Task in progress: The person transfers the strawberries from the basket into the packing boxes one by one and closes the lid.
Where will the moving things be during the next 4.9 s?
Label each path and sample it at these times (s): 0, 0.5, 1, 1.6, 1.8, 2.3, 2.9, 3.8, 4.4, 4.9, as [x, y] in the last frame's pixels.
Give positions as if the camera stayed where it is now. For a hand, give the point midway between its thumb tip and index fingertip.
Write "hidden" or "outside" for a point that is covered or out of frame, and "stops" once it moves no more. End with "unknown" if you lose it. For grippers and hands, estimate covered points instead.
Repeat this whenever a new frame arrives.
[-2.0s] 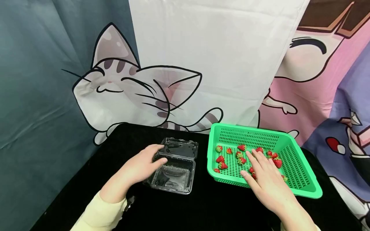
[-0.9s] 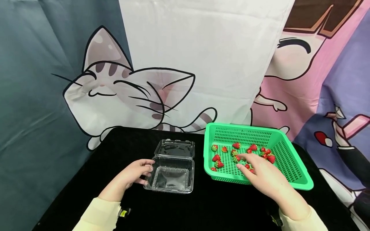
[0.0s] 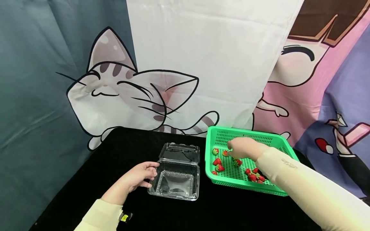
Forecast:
red strawberry: [217, 162] [217, 162] [215, 162] [220, 148] [218, 139] [187, 162] [174, 186] [171, 178] stops
right hand: [228, 155] [221, 161] [218, 164] [221, 153] [218, 145] [187, 166] [175, 189] [171, 179] [173, 174] [195, 145]

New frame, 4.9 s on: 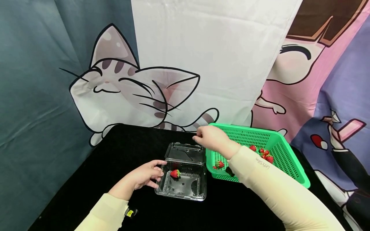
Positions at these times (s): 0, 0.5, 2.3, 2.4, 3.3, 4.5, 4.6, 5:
red strawberry: [236, 146] [236, 146] [236, 143] [235, 140] [187, 164] [170, 179] stops
right hand: [196, 140] [227, 130] [236, 143] [237, 141] [186, 167] [169, 179] [169, 177] [174, 167]

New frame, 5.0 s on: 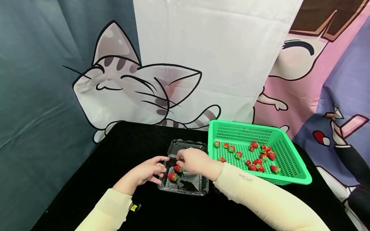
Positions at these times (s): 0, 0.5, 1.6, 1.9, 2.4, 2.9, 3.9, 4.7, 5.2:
red strawberry: [222, 160] [222, 160] [221, 160] [221, 159] [223, 160] [224, 157] [204, 153] [178, 184] [172, 185]
right hand: [176, 163] [203, 146] [223, 161] [224, 161] [225, 163] [224, 161] [201, 158] [177, 189] [174, 186]

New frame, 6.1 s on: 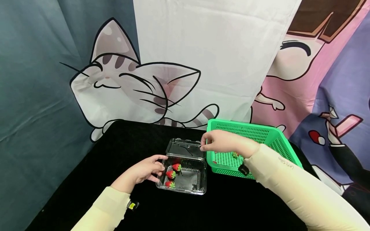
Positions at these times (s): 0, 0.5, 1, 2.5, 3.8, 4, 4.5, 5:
red strawberry: [215, 143] [215, 143] [215, 143] [215, 143] [211, 129] [195, 147] [181, 179] [177, 186]
right hand: [202, 150] [217, 135] [215, 137] [216, 147] [208, 132] [193, 150] [179, 184] [177, 187]

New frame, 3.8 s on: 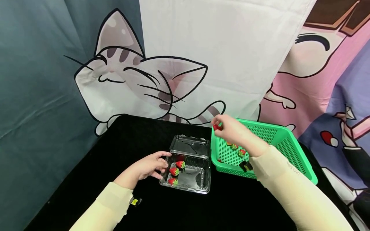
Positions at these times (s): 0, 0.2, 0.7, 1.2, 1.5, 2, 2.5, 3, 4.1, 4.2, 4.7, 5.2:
red strawberry: [217, 127] [200, 145] [185, 177] [181, 184] stops
right hand: [214, 130] [198, 149] [183, 182] [180, 186] [180, 183] [191, 162] [222, 151] [223, 163] [219, 163] [219, 163] [221, 165] [224, 160]

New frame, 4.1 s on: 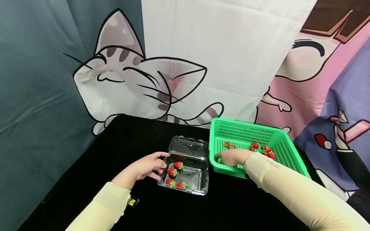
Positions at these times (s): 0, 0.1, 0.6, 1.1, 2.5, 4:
small red strawberry: [217, 160] [217, 160] [220, 161] [223, 157] [174, 169] [168, 176]
right hand: [217, 164] [218, 164] [219, 166] [223, 161] [172, 175] [212, 128]

